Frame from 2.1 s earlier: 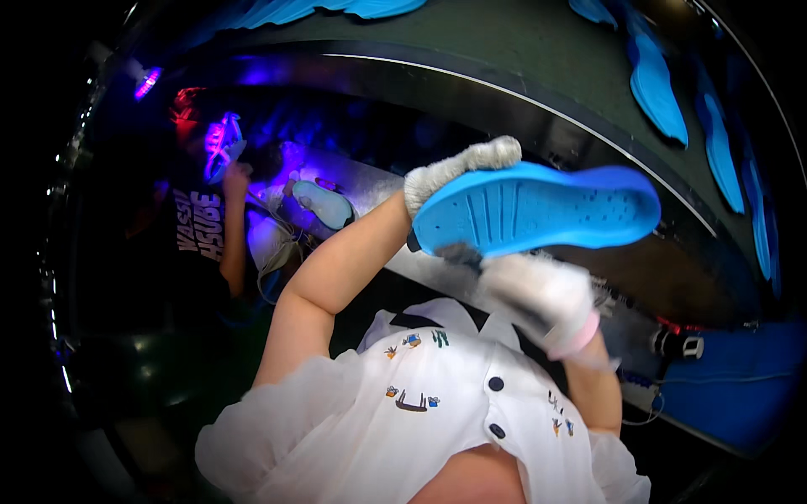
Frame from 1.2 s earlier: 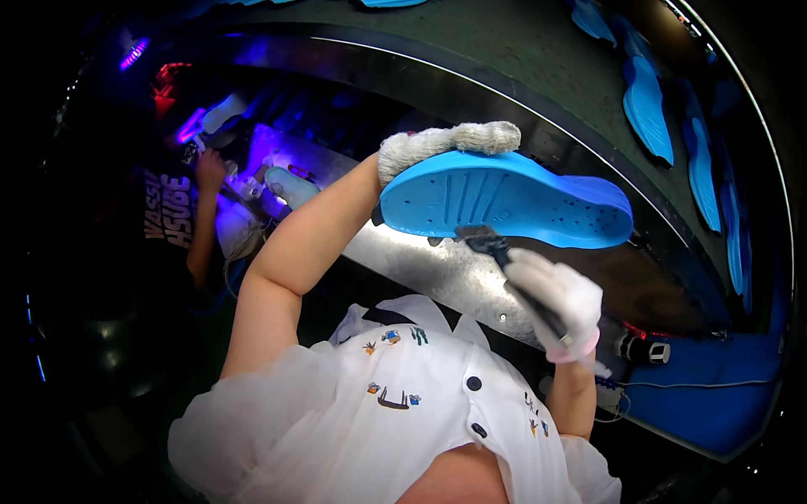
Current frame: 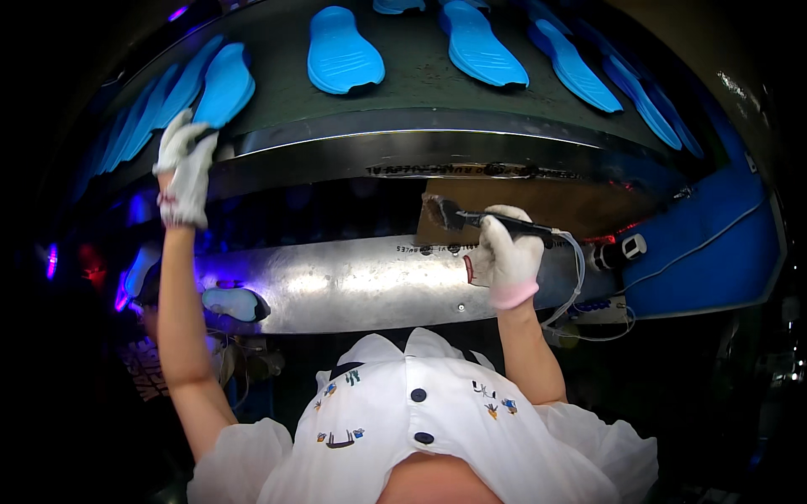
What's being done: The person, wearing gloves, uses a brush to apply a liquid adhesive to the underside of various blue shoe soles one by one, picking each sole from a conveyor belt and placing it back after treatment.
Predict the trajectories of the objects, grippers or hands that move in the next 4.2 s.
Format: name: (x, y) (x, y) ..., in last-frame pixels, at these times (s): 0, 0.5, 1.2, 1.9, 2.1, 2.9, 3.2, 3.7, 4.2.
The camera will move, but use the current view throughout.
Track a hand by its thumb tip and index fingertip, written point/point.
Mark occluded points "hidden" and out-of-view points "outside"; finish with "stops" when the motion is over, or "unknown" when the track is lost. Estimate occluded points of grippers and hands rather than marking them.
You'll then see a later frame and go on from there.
black adhesive brush with hose: (494, 222) (477, 213) (391, 204) (374, 344) (380, 295) (374, 326) (387, 314) (388, 269) (422, 257)
blue shoe sole: (226, 86) (227, 178) (334, 196) (319, 198) (323, 197) (359, 244) (346, 239) (321, 225) (253, 38)
left hand: (205, 137)/(205, 125) (179, 210)/(267, 167) (264, 261)/(365, 208) (261, 230)/(360, 188) (256, 219)/(364, 185) (315, 198)/(347, 188) (311, 189)/(336, 186) (270, 197)/(302, 172) (271, 60)/(272, 52)
right hand: (483, 220)/(486, 211) (489, 205)/(482, 199) (370, 218)/(374, 198) (363, 332)/(350, 324) (373, 302)/(366, 288) (385, 322)/(367, 316) (400, 318)/(375, 303) (398, 292)/(382, 273) (410, 270)/(411, 247)

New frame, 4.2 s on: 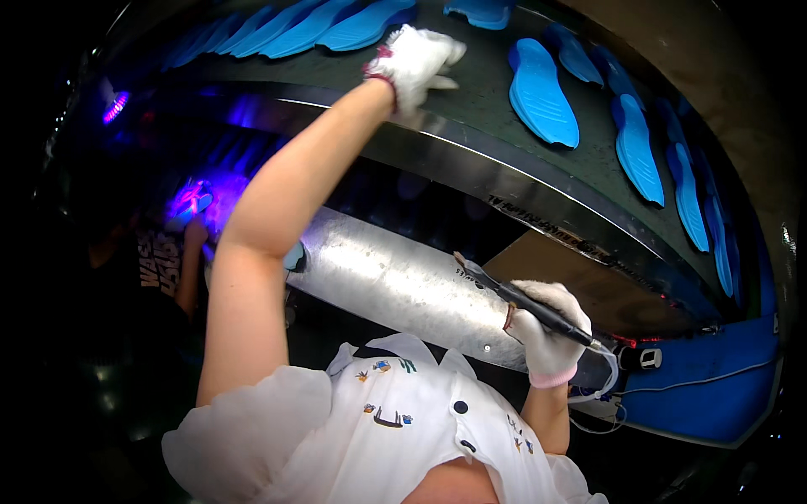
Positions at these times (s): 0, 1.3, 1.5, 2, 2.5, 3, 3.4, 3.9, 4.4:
black adhesive brush with hose: (527, 304) (505, 182) (470, 298) (505, 277) (519, 258) (454, 323) (454, 337) (472, 309) (482, 312)
blue shoe sole: (366, 25) (436, 198) (428, 200) (482, 237) (469, 216) (448, 208) (482, 243) (480, 260) (467, 243)
left hand: (459, 47)/(453, 37) (346, 200)/(458, 200) (359, 210)/(462, 213) (421, 232)/(498, 242) (388, 212)/(481, 218) (377, 182)/(481, 192) (416, 181)/(466, 197) (461, 195)/(483, 206) (445, 179)/(467, 184)
right hand: (510, 309)/(523, 292) (487, 188)/(501, 180) (465, 282)/(474, 268) (503, 268)/(515, 258) (499, 277)/(509, 258) (460, 319)/(465, 306) (453, 345)/(443, 332) (468, 328)/(464, 314) (482, 336)/(477, 315)

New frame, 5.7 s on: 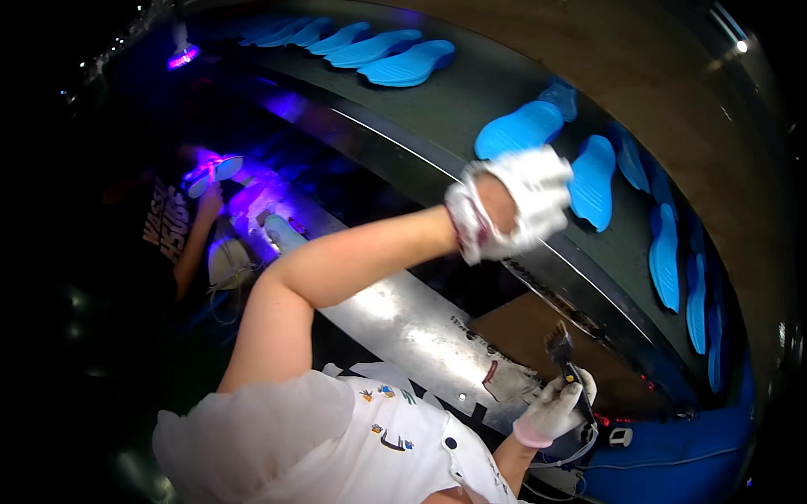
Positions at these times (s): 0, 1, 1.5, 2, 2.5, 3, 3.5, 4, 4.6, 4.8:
black adhesive brush with hose: (570, 372) (517, 327) (418, 235) (460, 269) (427, 314) (415, 323) (414, 306) (369, 307) (384, 297) (381, 318)
blue shoe sole: (407, 63) (318, 142) (360, 188) (370, 208) (400, 224) (407, 208) (405, 232) (321, 237) (319, 232) (304, 223)
left hand: (548, 233)/(556, 207) (312, 137)/(387, 156) (323, 197)/(404, 217) (350, 223)/(418, 248) (366, 237)/(444, 260) (351, 214)/(452, 233) (367, 181)/(430, 213) (367, 194)/(385, 221) (367, 206)/(392, 214) (353, 199)/(391, 203)
right hand: (577, 383)/(578, 371) (530, 336)/(522, 322) (401, 232)/(416, 223) (437, 263)/(450, 248) (434, 307)/(442, 296) (416, 329)/(413, 315) (399, 325)/(399, 305) (354, 319)/(350, 299) (372, 319)/(366, 299) (372, 324)/(369, 303)

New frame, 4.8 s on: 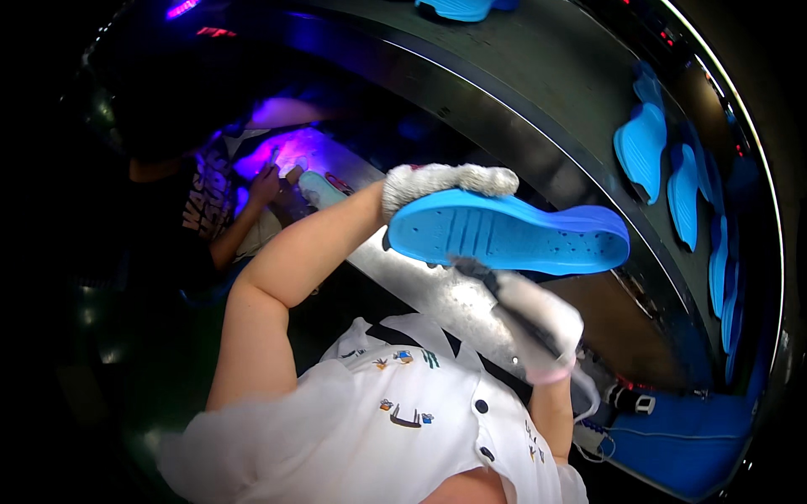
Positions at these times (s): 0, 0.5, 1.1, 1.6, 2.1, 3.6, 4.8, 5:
black adhesive brush with hose: (511, 305) (532, 313) (589, 322) (591, 321) (600, 308) (530, 325) (500, 332) (496, 330)
blue shoe sole: (508, 234) (512, 223) (602, 47) (617, 68) stops
blue shoe sole: (460, 8) (460, 8) (460, 8) (495, 22) (497, 131) (550, 228) (542, 251) (535, 255)
left hand: (495, 184)/(516, 186) (498, 161)/(508, 175) (584, 58)/(598, 74) (465, 43)/(457, 30) (429, 97)/(519, 130) (474, 229)/(546, 248) (520, 185)/(553, 216) (536, 191)/(545, 214)
right hand: (497, 309)/(502, 291) (528, 320)/(528, 301) (567, 329)/(590, 315) (586, 323)/(595, 311) (606, 311)/(605, 301) (535, 307)/(552, 300) (501, 336)/(499, 324) (503, 332)/(499, 320)

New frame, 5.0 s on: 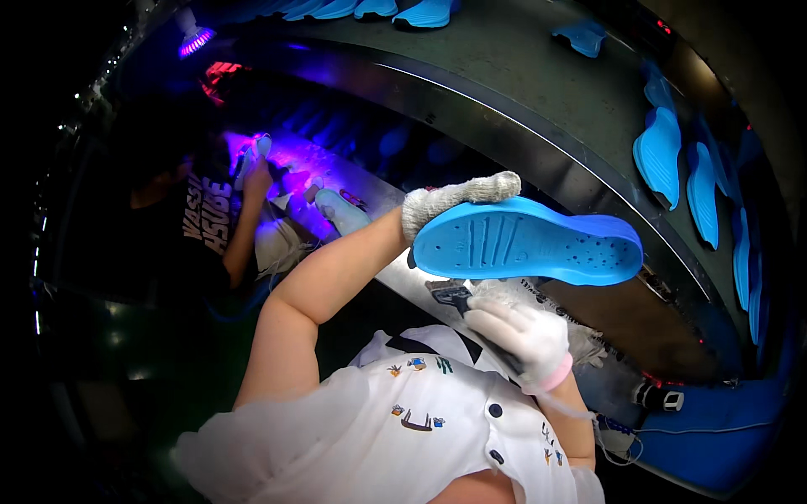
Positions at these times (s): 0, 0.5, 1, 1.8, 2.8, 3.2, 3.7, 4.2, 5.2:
black adhesive brush with hose: (482, 321) (499, 312) (527, 302) (582, 292) (590, 298) (602, 336) (615, 359) (610, 348) (604, 380)
blue shoe sole: (657, 157) (657, 157) (657, 157) (657, 157) (657, 157) (657, 157) (681, 163) (612, 86) (676, 145)
blue shoe sole: (527, 243) (518, 232) (512, 211) (516, 70) (508, 46) stops
left hand: (512, 170)/(529, 196) (519, 173)/(528, 187) (486, 141)/(507, 158) (439, 45)/(521, 74) (468, 274)/(469, 280) (611, 233)/(622, 195) (667, 212)/(686, 191) (583, 108)/(605, 100) (690, 247)/(712, 233)
right hand: (492, 324)/(483, 308) (508, 320)/(500, 306) (530, 315)/(521, 297) (573, 304)/(589, 284) (600, 307)/(599, 291) (613, 346)/(613, 334) (622, 366)/(620, 355) (616, 352)/(614, 340) (609, 384)/(608, 374)

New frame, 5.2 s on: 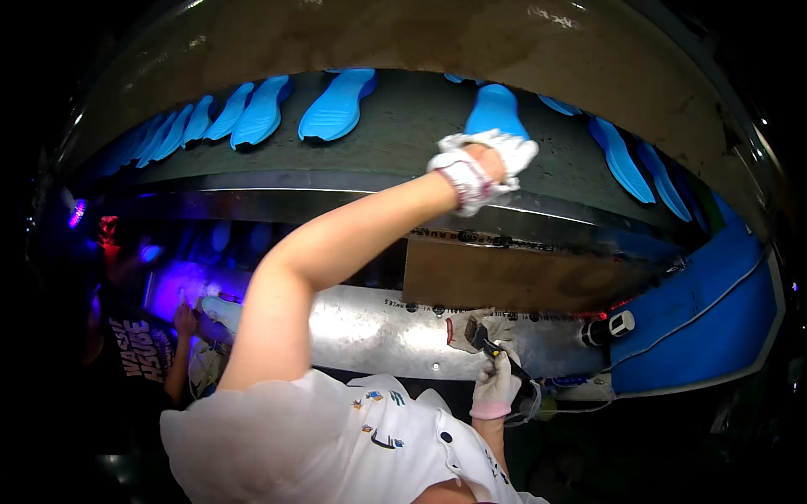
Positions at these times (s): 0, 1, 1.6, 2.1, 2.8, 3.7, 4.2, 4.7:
black adhesive brush with hose: (496, 353) (396, 320) (405, 332) (421, 326) (437, 317) (407, 316) (418, 306) (398, 308)
blue shoe sole: (496, 120) (460, 132) stops
blue shoe sole: (622, 161) (622, 161) (625, 189) (581, 166) stops
blue shoe sole: (664, 181) (664, 181) (664, 181) (689, 219) hidden (638, 168) stops
left hand: (504, 178)/(522, 148) (404, 324)/(405, 309) (417, 332)/(417, 319) (432, 326)/(432, 316) (451, 318)/(449, 311) (431, 324)/(432, 313) (370, 311)/(371, 267) (247, 137)/(241, 129)
right hand: (502, 354)/(499, 344) (550, 272)/(549, 262) (639, 200)/(647, 198) (671, 184)/(672, 196) (688, 206)/(682, 209) (567, 247)/(556, 247) (448, 301)/(426, 293) (415, 311)/(407, 294)

